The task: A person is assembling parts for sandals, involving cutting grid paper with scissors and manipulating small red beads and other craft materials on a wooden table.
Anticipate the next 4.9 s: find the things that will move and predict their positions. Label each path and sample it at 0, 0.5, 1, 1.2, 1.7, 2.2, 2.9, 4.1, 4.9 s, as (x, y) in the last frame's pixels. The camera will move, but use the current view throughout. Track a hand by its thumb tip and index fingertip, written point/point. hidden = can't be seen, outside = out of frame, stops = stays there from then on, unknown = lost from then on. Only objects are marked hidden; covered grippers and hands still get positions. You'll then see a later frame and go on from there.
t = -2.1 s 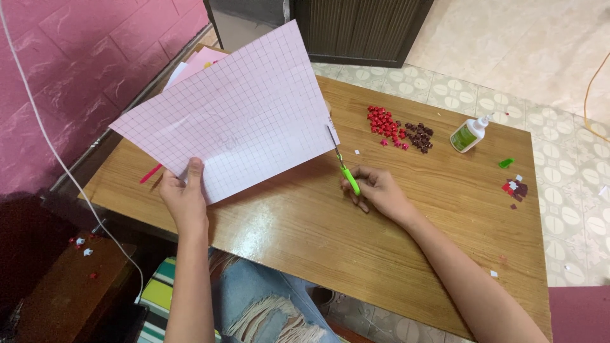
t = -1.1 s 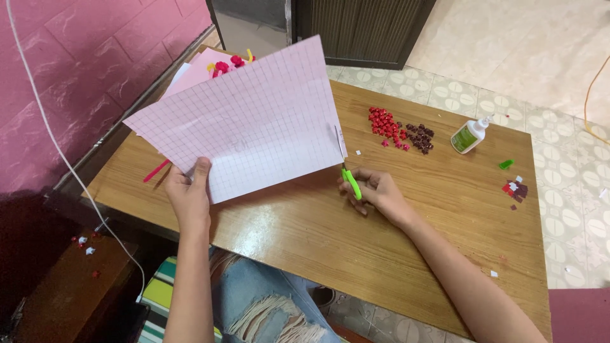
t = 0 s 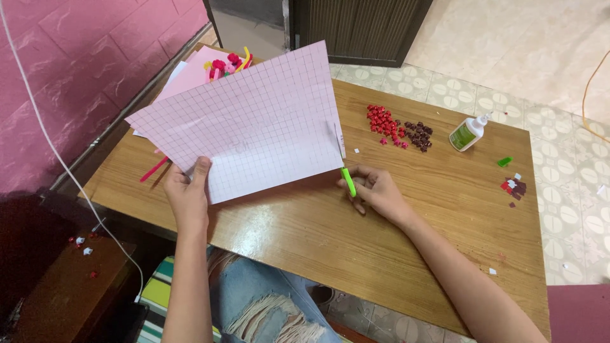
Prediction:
grid paper sheet: (246, 126) (246, 125) (246, 125) (246, 125) (246, 125) (250, 132) (252, 134) (253, 141) (254, 139)

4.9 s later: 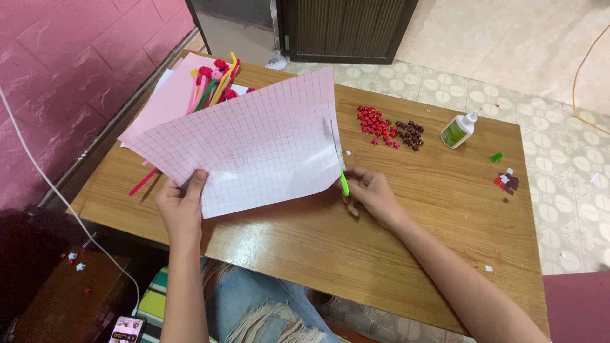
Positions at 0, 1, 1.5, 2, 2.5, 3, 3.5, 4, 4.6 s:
grid paper sheet: (243, 147) (245, 146) (255, 154) (258, 158) (258, 157) (259, 158) (259, 158) (259, 157) (271, 169)
green-handled scissors: (341, 170) (343, 171) (345, 165) (349, 164) (347, 163) (348, 163) (348, 163) (348, 163) (356, 158)
left hand: (202, 169)/(199, 166) (203, 170)/(199, 166) (208, 172)/(204, 167) (212, 173)/(209, 168) (213, 174)/(209, 168) (213, 174)/(209, 168) (213, 174)/(209, 168) (212, 173)/(209, 169) (222, 177)/(219, 172)
right hand: (339, 181)/(333, 179) (343, 180)/(334, 179) (344, 177)/(335, 173) (345, 175)/(339, 162) (345, 177)/(339, 164) (345, 176)/(338, 168) (345, 176)/(337, 171) (345, 176)/(337, 172) (353, 169)/(345, 159)

